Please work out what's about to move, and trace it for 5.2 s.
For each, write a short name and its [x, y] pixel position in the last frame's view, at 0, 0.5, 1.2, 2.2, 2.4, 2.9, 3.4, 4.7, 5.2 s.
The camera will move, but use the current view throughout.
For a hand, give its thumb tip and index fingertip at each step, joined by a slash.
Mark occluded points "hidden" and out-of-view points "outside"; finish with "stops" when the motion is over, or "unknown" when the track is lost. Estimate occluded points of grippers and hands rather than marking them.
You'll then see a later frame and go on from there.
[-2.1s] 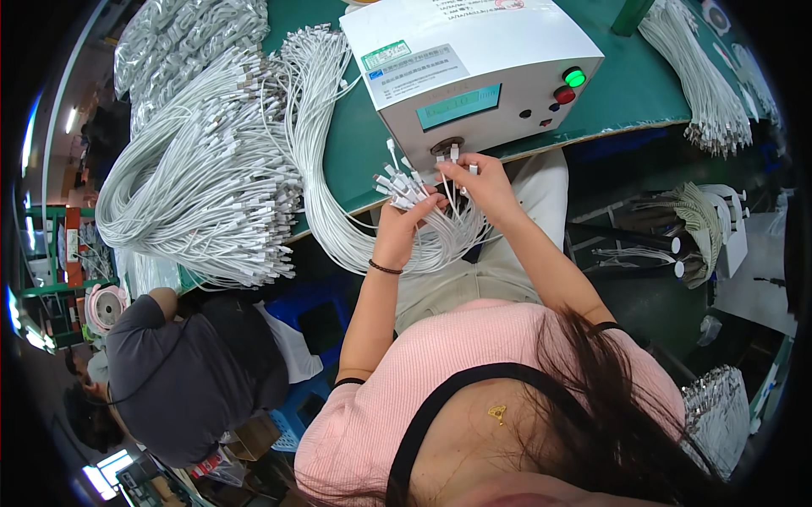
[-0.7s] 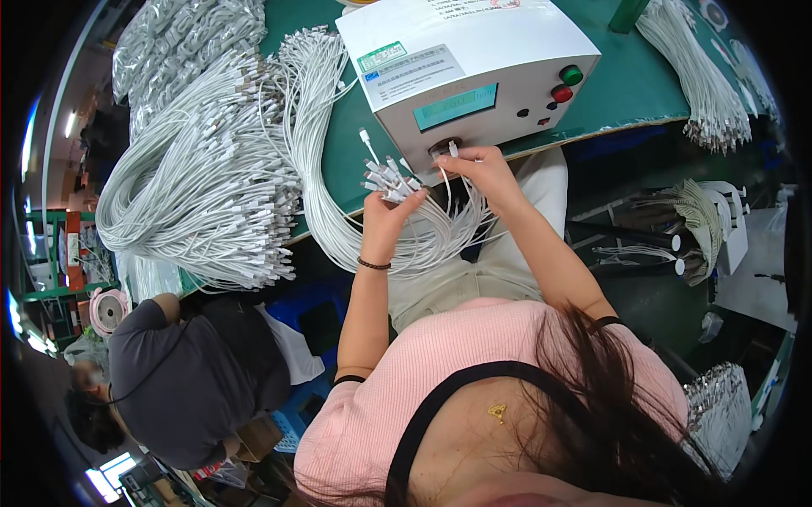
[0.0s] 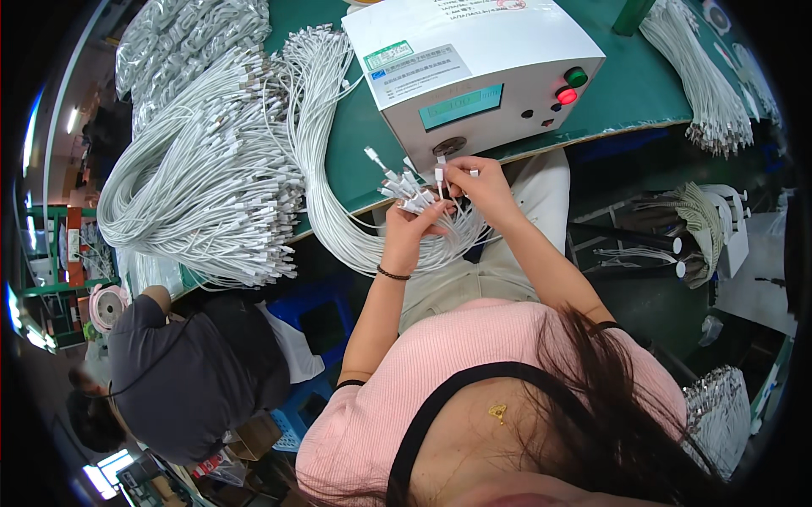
left hand: [438, 202]/[438, 194] [422, 191]/[420, 183] [425, 188]/[423, 179] [410, 176]/[415, 175] [411, 177]/[413, 175] [425, 192]/[426, 188] [419, 183]/[420, 177] [430, 192]/[434, 188] [424, 186]/[423, 180]

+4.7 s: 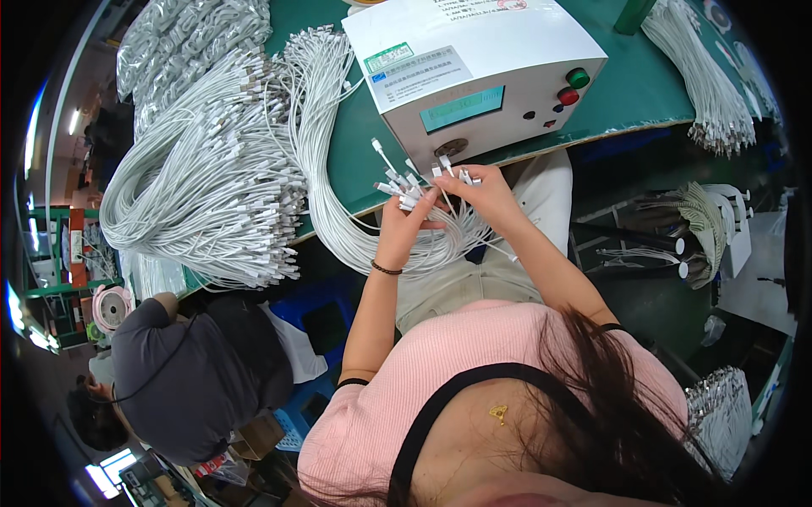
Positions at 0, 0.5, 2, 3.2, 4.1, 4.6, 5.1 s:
left hand: [433, 194]/[436, 189] [426, 188]/[425, 181] [413, 191]/[419, 183] [425, 185]/[426, 180] [423, 182]/[424, 177] [430, 188]/[430, 184] [420, 183]/[419, 179]
right hand: [443, 180]/[441, 183] [446, 167]/[442, 173] [447, 172]/[447, 173] [448, 161]/[443, 167] [446, 159]/[442, 166] [447, 169]/[444, 171] [449, 160]/[447, 163]

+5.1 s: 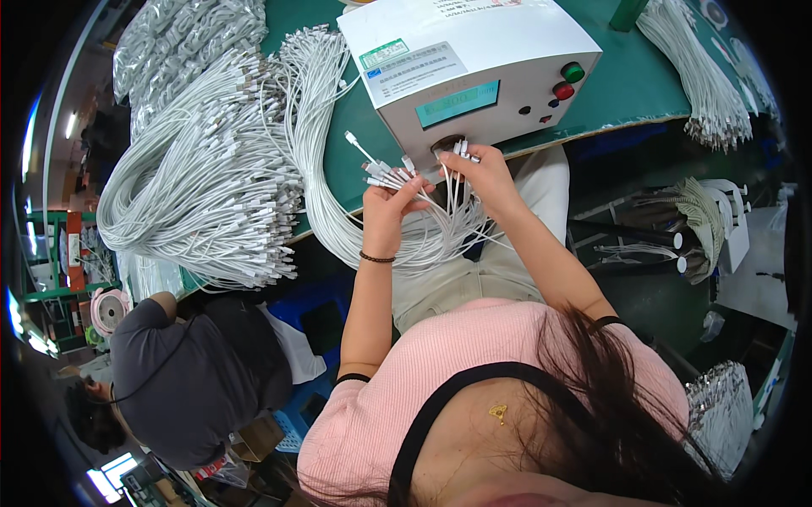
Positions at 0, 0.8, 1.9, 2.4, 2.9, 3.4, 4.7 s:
left hand: [416, 180]/[416, 176] [417, 181]/[414, 174] [417, 180]/[416, 175] [416, 180]/[419, 176] [423, 182]/[424, 177] [437, 190]/[438, 188] [432, 197]/[427, 193]

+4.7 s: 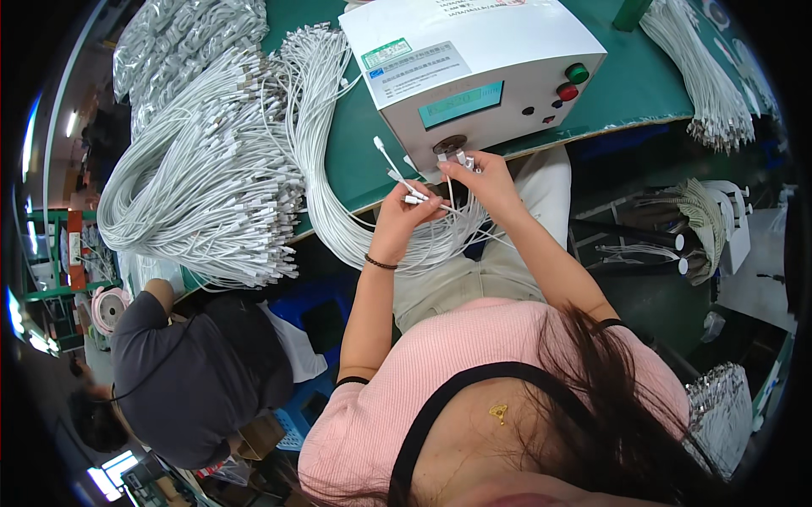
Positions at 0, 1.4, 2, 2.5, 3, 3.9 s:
left hand: [434, 197]/[429, 193] [422, 180]/[420, 177] [428, 184]/[432, 182] [439, 190]/[440, 187] [432, 196]/[437, 194] [347, 219]/[351, 212]

